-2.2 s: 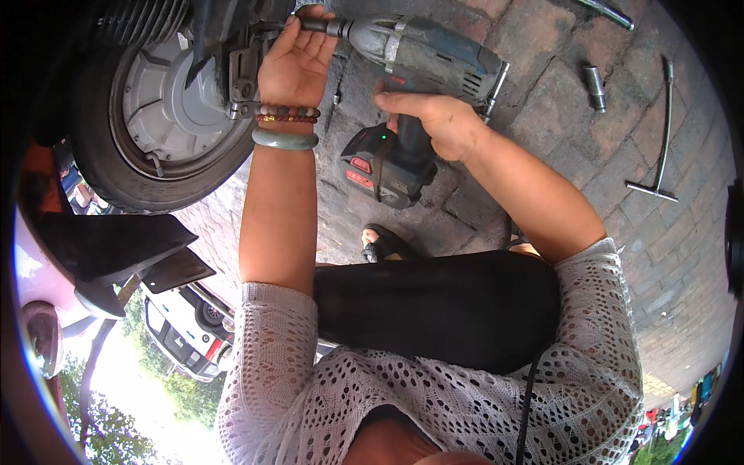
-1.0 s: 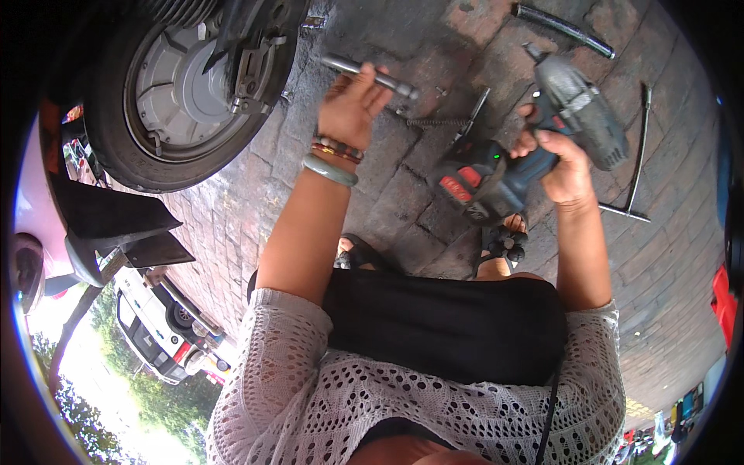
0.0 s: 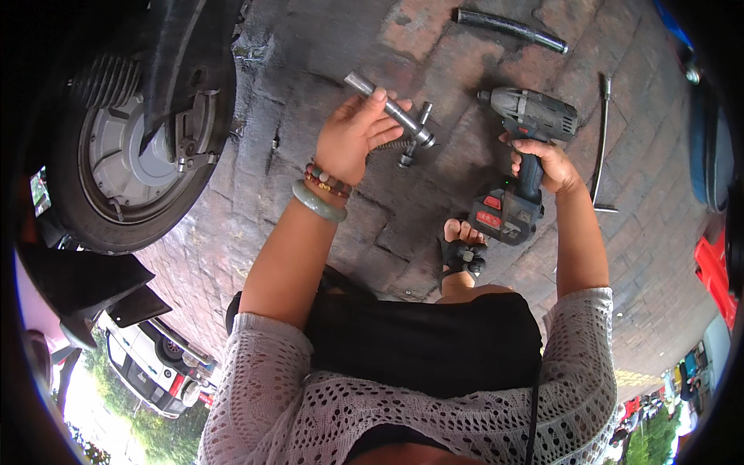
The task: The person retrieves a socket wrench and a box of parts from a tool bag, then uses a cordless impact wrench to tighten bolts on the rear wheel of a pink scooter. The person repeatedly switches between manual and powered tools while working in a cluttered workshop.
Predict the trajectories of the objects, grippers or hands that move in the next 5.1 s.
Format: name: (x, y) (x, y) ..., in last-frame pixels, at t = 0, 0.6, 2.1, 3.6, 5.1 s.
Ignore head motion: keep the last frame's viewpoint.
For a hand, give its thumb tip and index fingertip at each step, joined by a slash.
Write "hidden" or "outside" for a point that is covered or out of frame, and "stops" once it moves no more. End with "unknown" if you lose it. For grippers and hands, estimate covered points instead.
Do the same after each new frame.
long silver socket: (389, 109) (438, 92) hidden hidden hidden
left hand: (381, 90)/(392, 98) (446, 87)/(447, 86) unknown
right hand: (517, 143)/(505, 139) (528, 139)/(540, 144) unknown

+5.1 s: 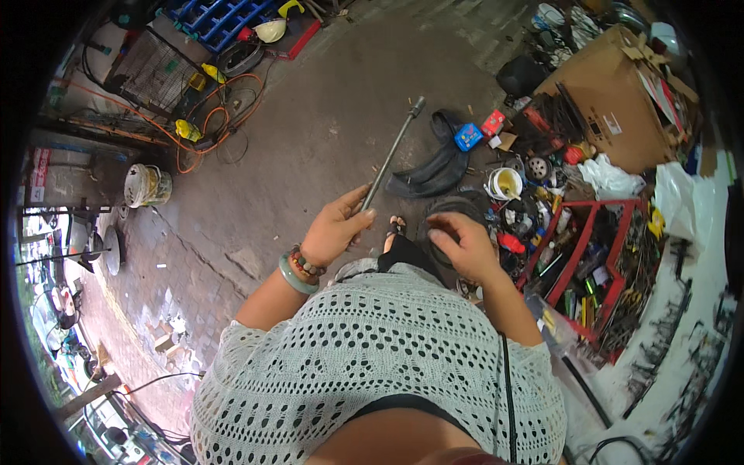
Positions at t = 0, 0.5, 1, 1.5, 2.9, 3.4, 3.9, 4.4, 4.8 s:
T-handle socket wrench: (384, 169) outside outside outside outside outside outside stops
left hand: (371, 215)/(369, 190) outside/(376, 1) outside outside outside outside outside stops
right hand: (432, 237)/(432, 221) outside outside outside outside outside outside stops

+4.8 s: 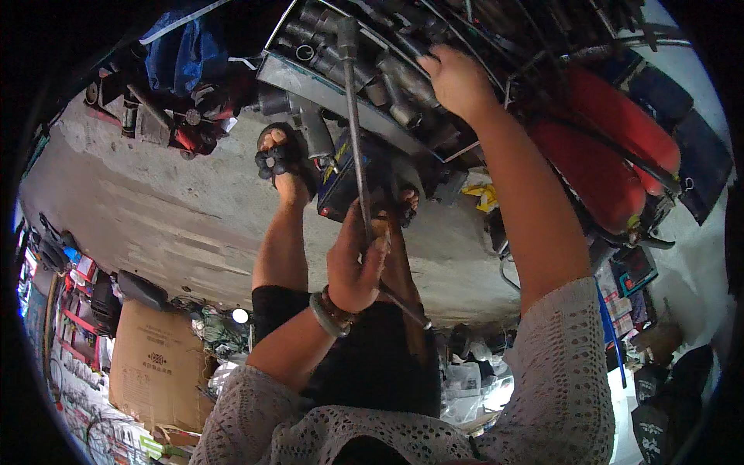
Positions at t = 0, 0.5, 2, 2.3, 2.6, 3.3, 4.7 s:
T-handle socket wrench: (357, 157) (382, 186) outside hidden hidden hidden (298, 447)
black deep socket: hidden (504, 206) outside hidden hidden hidden outside
left hand: (379, 242)/(356, 198) (364, 286)/(360, 265) outside unknown
right hand: (420, 61)/(431, 55) (559, 229)/(556, 200) unknown

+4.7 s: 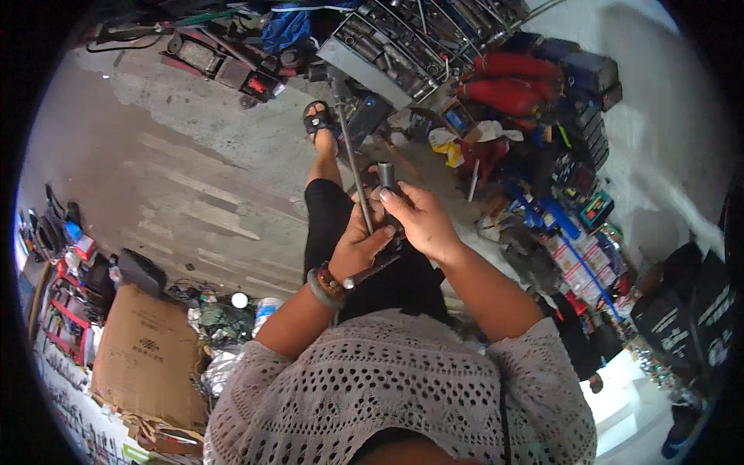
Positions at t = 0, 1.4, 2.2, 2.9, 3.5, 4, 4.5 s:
T-handle socket wrench: (353, 169) (370, 80) (364, 75) (362, 70) (372, 70) (366, 71) (360, 69)
black deep socket: (388, 192) (391, 92) (387, 86) (382, 84) (390, 85) (384, 81) (380, 81)
flat metal plate spanner: hidden (396, 33) (392, 32) (420, 53) (412, 45) stops
left hand: (389, 229)/(383, 194) (402, 100)/(394, 94) (398, 95)/(388, 86) (393, 95)/(385, 86) (401, 97)/(391, 86) (395, 92)/(386, 81) (391, 90)/(382, 80)
right hand: (381, 192)/(377, 202) (405, 39)/(407, 27) (403, 44)/(402, 31) (429, 67)/(430, 63) (421, 59)/(421, 53) stops

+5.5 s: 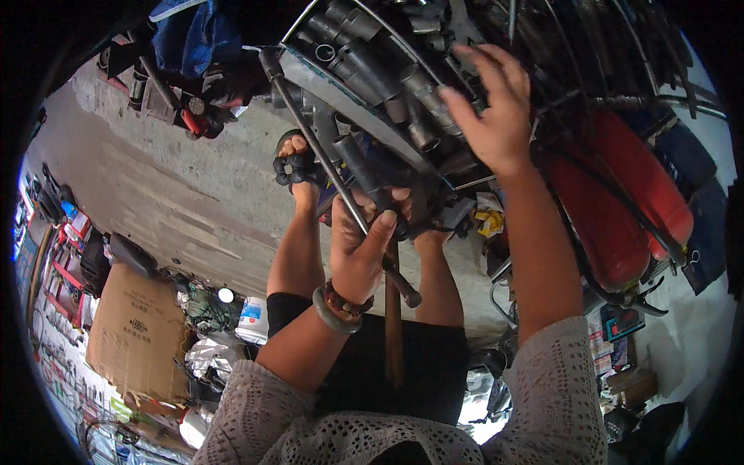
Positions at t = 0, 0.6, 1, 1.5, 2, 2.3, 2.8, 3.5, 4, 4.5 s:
T-handle socket wrench: (329, 169) (327, 178) (328, 176) (327, 177) (320, 182) (335, 181) (366, 188) (365, 181) (401, 216) (257, 363)
black deep socket: (367, 180) (363, 180) (363, 180) (364, 180) (353, 180) (362, 179) (526, 117) (481, 116) (481, 116) hidden
flat metal plate spanner: (464, 29) (467, 36) (470, 41) (475, 52) stops
left hand: (388, 217)/(382, 189) (385, 218)/(378, 197) (384, 216)/(378, 200) (385, 218)/(374, 194) (377, 216)/(362, 188) (392, 225)/(375, 200) (417, 245)/(406, 232) (413, 242)/(403, 233) (431, 292)/(425, 283) (325, 427)/(313, 422)
right hand: (443, 93)/(455, 55) (455, 75)/(474, 56) (454, 67)/(463, 45) (360, 99)/(393, 74) (373, 122)/(392, 98) (394, 205)/(388, 181) (511, 131)/(514, 122) (501, 125)/(503, 105) (466, 225)/(471, 197) (339, 409)/(339, 379)

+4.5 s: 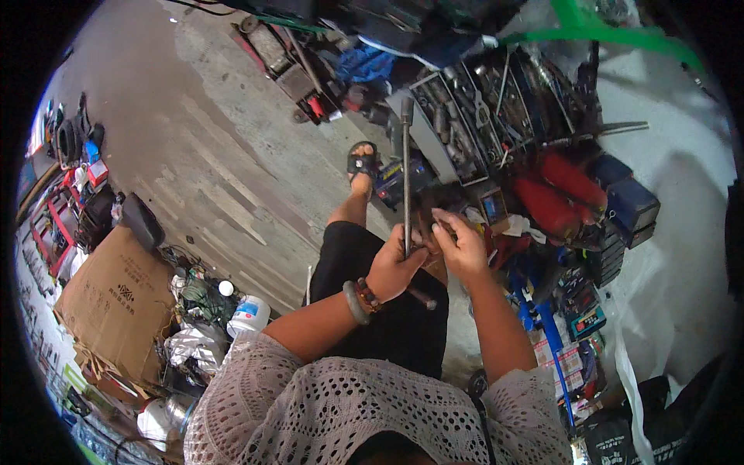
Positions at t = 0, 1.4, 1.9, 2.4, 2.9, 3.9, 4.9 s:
T-handle socket wrench: (407, 192) (162, 109) (189, 47) (217, 19) (195, 21) (196, 15) (237, 15)
yellow and blue box: hidden outside outside outside outside (472, 148) (367, 119)
left hand: (423, 252)/(420, 242) (137, 191)/(143, 169) (166, 144)/(167, 118) (176, 89)/(178, 80) (164, 101)/(166, 77) (172, 100)/(176, 77) (174, 91)/(193, 72)
right hand: (438, 227)/(438, 212) outside outside outside outside (486, 174)/(473, 168) (437, 156)/(436, 153)

